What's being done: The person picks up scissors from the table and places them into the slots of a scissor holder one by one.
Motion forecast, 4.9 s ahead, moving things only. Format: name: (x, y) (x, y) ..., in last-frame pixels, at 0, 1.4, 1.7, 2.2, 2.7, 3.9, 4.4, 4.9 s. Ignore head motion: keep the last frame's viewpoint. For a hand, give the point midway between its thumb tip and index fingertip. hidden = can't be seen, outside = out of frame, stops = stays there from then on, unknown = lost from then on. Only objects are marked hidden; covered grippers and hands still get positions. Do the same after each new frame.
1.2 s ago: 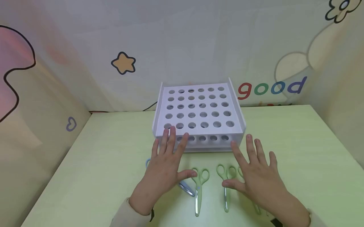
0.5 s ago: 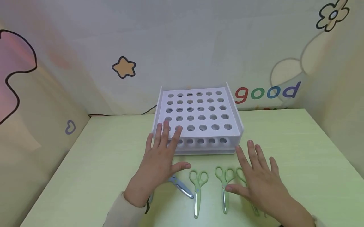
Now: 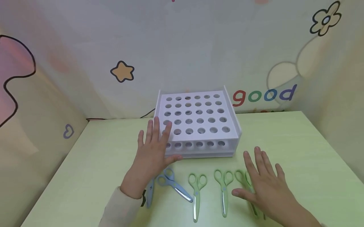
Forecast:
teal-handled scissors: hidden (266, 194) (266, 194) (266, 194) (266, 194) (280, 191) (280, 169) (272, 153)
left hand: (177, 138) (168, 128) stops
right hand: (237, 167) (288, 178) (283, 177) (269, 176) (263, 180) (282, 174) (282, 155) (275, 140)

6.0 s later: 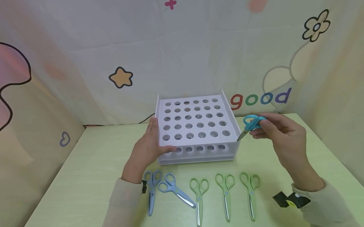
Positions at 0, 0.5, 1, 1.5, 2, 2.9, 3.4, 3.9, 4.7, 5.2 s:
teal-handled scissors: (249, 127) (240, 124) (237, 124) (231, 128) (228, 130) stops
right hand: (256, 120) (246, 119) (242, 119) (235, 123) (231, 126) (228, 124) (239, 124) (255, 144) (250, 168) (249, 175)

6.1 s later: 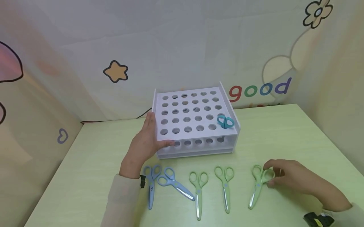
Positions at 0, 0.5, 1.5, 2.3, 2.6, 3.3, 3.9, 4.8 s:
light green scissors: (259, 185) (260, 182) (261, 163) (248, 138) (238, 129) (222, 118) (214, 115) (208, 119)
right hand: (260, 173) (262, 170) (267, 149) (256, 126) (247, 118) (233, 109) (223, 108) (216, 113)

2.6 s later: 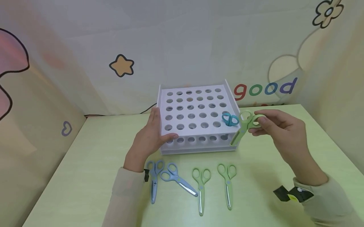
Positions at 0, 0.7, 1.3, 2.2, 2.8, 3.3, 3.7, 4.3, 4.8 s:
light green scissors: (244, 127) (229, 116) (220, 113) (213, 117) (208, 120) (207, 122) (206, 122) stops
right hand: (253, 117) (239, 108) (229, 106) (221, 111) (212, 118) (210, 121) (210, 121) (207, 120) (206, 118)

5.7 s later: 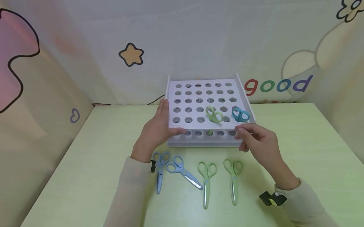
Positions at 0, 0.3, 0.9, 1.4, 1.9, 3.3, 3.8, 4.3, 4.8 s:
light green scissors: (234, 178) (234, 178) (234, 178) (235, 179) (232, 180) (250, 154) (241, 140) (229, 131) (216, 111)
right hand: (236, 129) (240, 142) (237, 157) (235, 162) (240, 170) (255, 140) (247, 128) (236, 119) (226, 99)

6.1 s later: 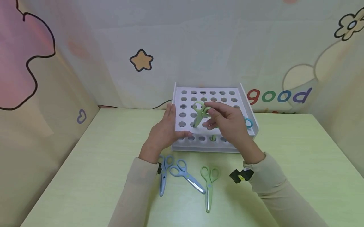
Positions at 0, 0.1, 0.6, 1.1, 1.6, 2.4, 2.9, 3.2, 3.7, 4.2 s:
light green scissors: (200, 114) (200, 114) (197, 116) (195, 118) (194, 120) stops
right hand: (207, 109) (206, 109) (202, 111) (199, 115) (197, 118) (200, 117) (213, 121) (216, 138) (217, 154) (212, 167)

